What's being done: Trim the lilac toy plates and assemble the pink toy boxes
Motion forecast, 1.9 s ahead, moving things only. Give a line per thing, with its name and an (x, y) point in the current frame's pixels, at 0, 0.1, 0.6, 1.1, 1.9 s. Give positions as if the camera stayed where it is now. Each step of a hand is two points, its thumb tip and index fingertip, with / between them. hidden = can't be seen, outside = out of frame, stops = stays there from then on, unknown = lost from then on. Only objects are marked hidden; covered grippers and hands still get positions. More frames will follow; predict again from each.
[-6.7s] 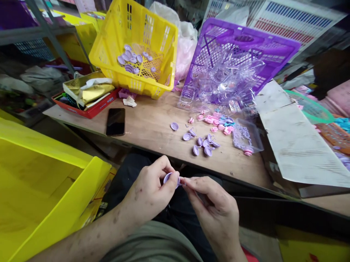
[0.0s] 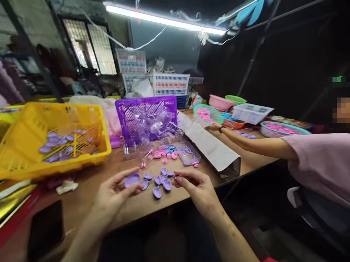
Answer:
lilac toy plate: (132, 180) (141, 198) (144, 221) (147, 227) (147, 216)
small lilac plastic link: (176, 178) (169, 194) (162, 221) (166, 222) (162, 218)
left hand: (139, 180)/(134, 170) (152, 195)/(149, 187) (154, 214)/(155, 213) (160, 220)/(158, 217) (157, 209)/(160, 213)
right hand: (175, 177)/(170, 173) (169, 194)/(166, 187) (165, 221)/(164, 219) (170, 225)/(166, 224) (165, 219)/(159, 216)

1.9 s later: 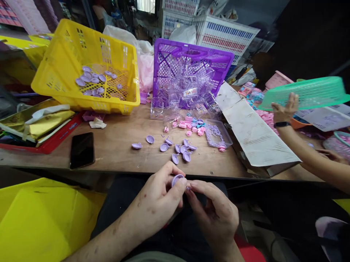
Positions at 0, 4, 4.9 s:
lilac toy plate: (178, 181) (140, 136) (140, 136)
left hand: (186, 178)/(185, 181) (178, 193)/(180, 176) (173, 194)/(174, 174)

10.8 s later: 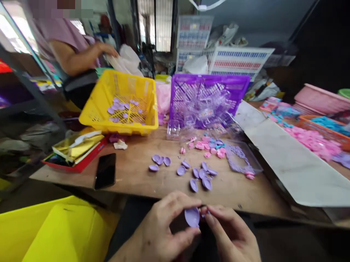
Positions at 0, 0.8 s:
left hand: (195, 232)/(203, 205) (195, 220)/(199, 206)

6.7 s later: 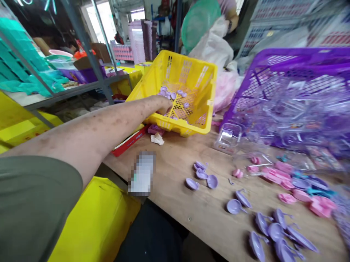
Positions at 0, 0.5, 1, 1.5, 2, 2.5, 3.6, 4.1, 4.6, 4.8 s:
lilac toy plate: hidden hidden (224, 185) outside outside outside (215, 182) stops
lilac toy plate: hidden hidden hidden hidden hidden hidden hidden hidden (186, 105) (216, 147)
small lilac plastic link: hidden hidden (308, 259) outside outside outside hidden hidden hidden hidden
left hand: (173, 113)/(172, 111) (177, 107)/(170, 107) (234, 206)/(238, 194) outside outside outside (188, 124)/(182, 121) (184, 120)/(185, 122) (190, 109)/(190, 108) (214, 143)/(215, 143)

